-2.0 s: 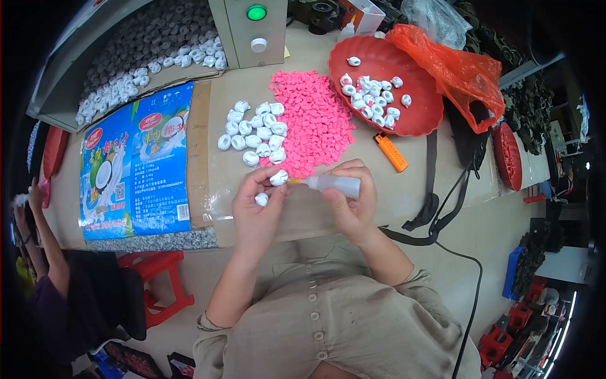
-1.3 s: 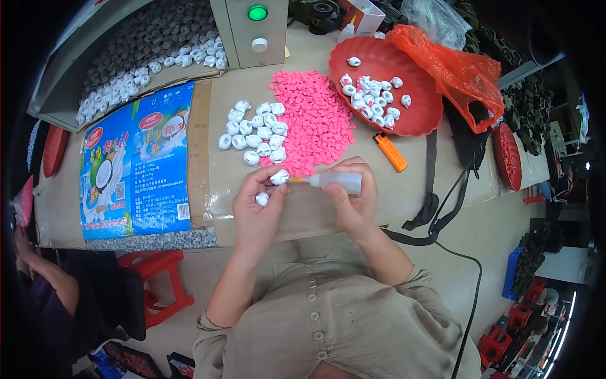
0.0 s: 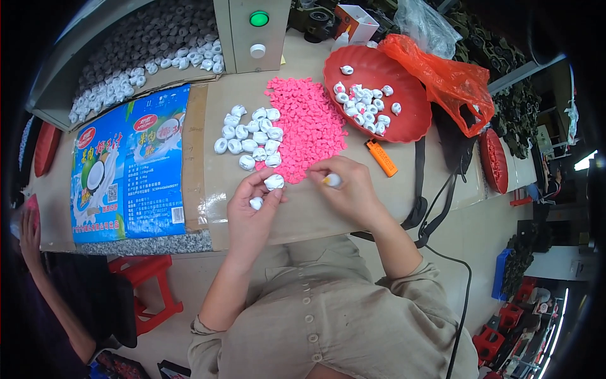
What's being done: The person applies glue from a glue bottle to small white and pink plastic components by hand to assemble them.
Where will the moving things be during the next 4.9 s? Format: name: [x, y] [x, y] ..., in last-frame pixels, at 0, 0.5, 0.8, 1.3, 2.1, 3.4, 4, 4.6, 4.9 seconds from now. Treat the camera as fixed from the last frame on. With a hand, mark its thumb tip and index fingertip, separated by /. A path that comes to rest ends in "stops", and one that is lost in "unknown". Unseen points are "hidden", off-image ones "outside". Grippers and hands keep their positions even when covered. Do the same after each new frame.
glue bottle with yellow nozzle: [331, 180] [333, 185] [328, 184] [325, 190] [322, 172] [335, 181] [334, 181] [331, 189] [329, 193]
small white plastic component: [274, 182] [292, 188] [289, 189] [287, 188] hidden hidden hidden hidden hidden
small white plastic component: [257, 203] [272, 206] [271, 206] [266, 204] [218, 178] hidden hidden hidden hidden
small white plastic component: [246, 162] [246, 162] [246, 162] [246, 162] [246, 163] [277, 186] stops
left hand: [280, 192]/[274, 172] [296, 199]/[295, 178] [292, 201]/[294, 179] [290, 195]/[291, 179] [238, 160]/[229, 162] [287, 194]/[281, 178] stops
right hand: [319, 182]/[318, 174] [305, 193]/[306, 187] [299, 194]/[301, 186] [299, 191]/[298, 187] [326, 171]/[325, 163] [335, 186]/[338, 171] [332, 187]/[337, 173] [324, 197]/[337, 178] [318, 203]/[336, 183]

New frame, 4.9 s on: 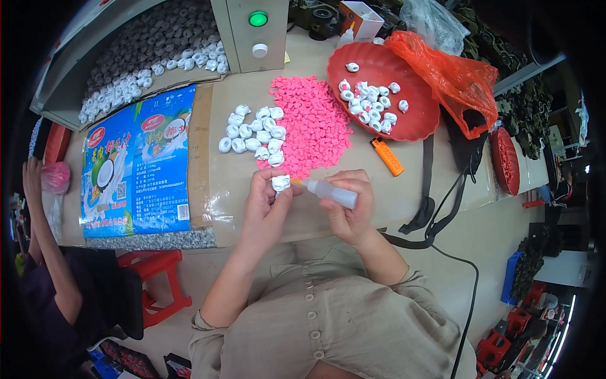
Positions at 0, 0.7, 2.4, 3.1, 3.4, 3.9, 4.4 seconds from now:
glue bottle with yellow nozzle: [331, 192] [336, 186] [336, 179] [335, 188] [335, 186] [326, 193] [322, 197]
small white plastic component: [281, 183] [280, 183] [287, 187] [296, 191] [296, 194] [290, 193] [288, 194]
left hand: [290, 191]/[284, 176] [290, 192]/[284, 177] [285, 194]/[289, 182] [298, 202]/[301, 184] [298, 204]/[303, 186] [295, 200]/[300, 187] [293, 200]/[300, 188]
right hand: [320, 202]/[338, 182] [333, 192]/[343, 175] [333, 178]/[329, 171] [312, 196]/[310, 190] [309, 198]/[310, 191] [302, 198]/[304, 192] [301, 201]/[302, 196]

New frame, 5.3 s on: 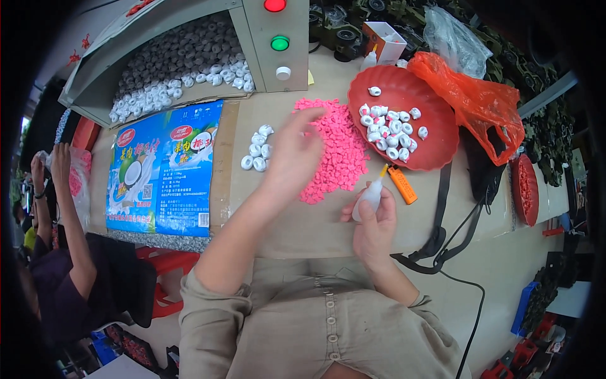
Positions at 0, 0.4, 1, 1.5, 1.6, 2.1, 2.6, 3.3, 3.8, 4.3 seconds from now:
glue bottle with yellow nozzle: [369, 198] [358, 191] [353, 198] [346, 210] [344, 211] [343, 211] [341, 215] [341, 217] [346, 214] [379, 183]
small white plastic component: [247, 162] [241, 164] [293, 206] [294, 208] [294, 208] [294, 208] [295, 208] [294, 207] [294, 207] [301, 207]
left hand: [322, 138]/[323, 114] [246, 174]/[239, 160] [300, 215]/[293, 195] [304, 217]/[296, 201] [304, 217]/[296, 201] [304, 217]/[296, 201] [305, 217]/[296, 201] [303, 216]/[293, 200] [303, 216]/[293, 200] [310, 216]/[304, 197]
right hand: [367, 204]/[370, 186] [368, 195]/[364, 181] [356, 200]/[358, 187] [343, 216]/[350, 202] [342, 217]/[349, 203] [340, 217]/[349, 203] [334, 222]/[347, 205] [334, 223]/[349, 206] [343, 217]/[355, 202] [370, 193]/[373, 178]

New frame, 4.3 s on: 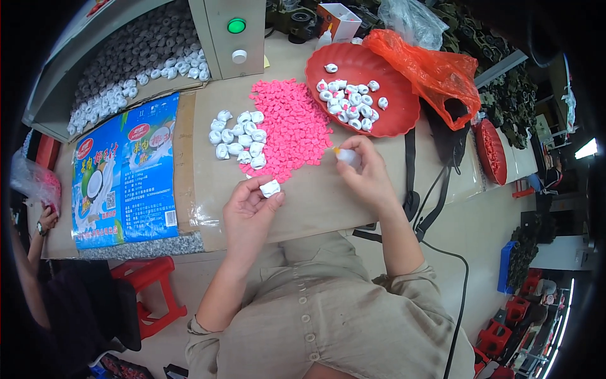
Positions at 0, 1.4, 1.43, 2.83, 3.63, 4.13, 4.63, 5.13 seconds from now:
glue bottle with yellow nozzle: [347, 156] [319, 185] [318, 185] [317, 184] [322, 168] [320, 168] [320, 182] [316, 186]
small white plastic component: [270, 189] [279, 190] [279, 190] [265, 190] [253, 199] [246, 204] stops
small white plastic component: [258, 161] [258, 161] [258, 161] [258, 161] [248, 157] [265, 186] stops
tiny pink plastic piece: hidden [287, 193] [286, 194] [268, 195] hidden hidden hidden hidden
left hand: [281, 197]/[271, 179] [282, 198]/[283, 176] [283, 199]/[284, 176] [265, 189]/[269, 177] [256, 168]/[246, 158] [270, 194]/[262, 178] stops
right hand: [338, 167]/[339, 152] [293, 193]/[290, 188] [292, 194]/[290, 189] [296, 189]/[295, 178] [330, 167]/[324, 156] [324, 167]/[322, 155] [318, 188]/[321, 174] [313, 191]/[320, 176]

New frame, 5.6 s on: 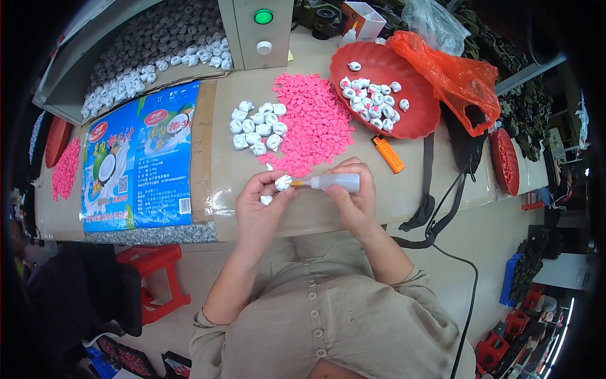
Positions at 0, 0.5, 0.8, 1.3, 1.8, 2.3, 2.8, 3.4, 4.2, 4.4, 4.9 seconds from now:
glue bottle with yellow nozzle: [334, 182] [333, 185] [333, 185] [334, 185] [363, 161] [347, 166] [346, 164] [338, 164] [339, 167] [342, 167] [321, 178]
tiny pink plastic piece: hidden hidden hidden hidden hidden hidden hidden hidden hidden [321, 170] [293, 189]
right hand: [331, 188]/[339, 173] [326, 193]/[339, 177] [325, 192]/[340, 175] [329, 192]/[341, 175] [355, 167]/[363, 150] [347, 170]/[344, 162] [345, 169]/[340, 159] [334, 172]/[332, 161] [336, 174]/[333, 164] [330, 175]/[328, 169] [300, 190]/[302, 183]

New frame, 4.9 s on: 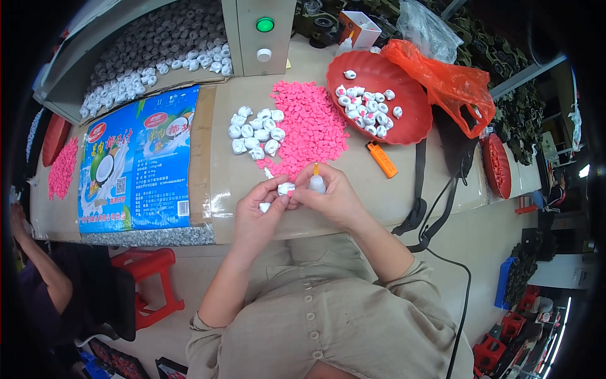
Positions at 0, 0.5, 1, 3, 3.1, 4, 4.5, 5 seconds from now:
glue bottle with yellow nozzle: [317, 183] [315, 180] [311, 186] [335, 180] [335, 181] [332, 183] stops
small white plastic component: [286, 189] [282, 192] [281, 192] [267, 194] stops
small white plastic component: [257, 153] [257, 153] [257, 153] [281, 184] stops
right hand: [296, 194]/[298, 187] [293, 192]/[291, 185] [291, 194]/[290, 190] [337, 185]/[339, 172] [336, 186]/[338, 173] [328, 189]/[336, 175] [326, 197]/[339, 179] [325, 194]/[337, 179]

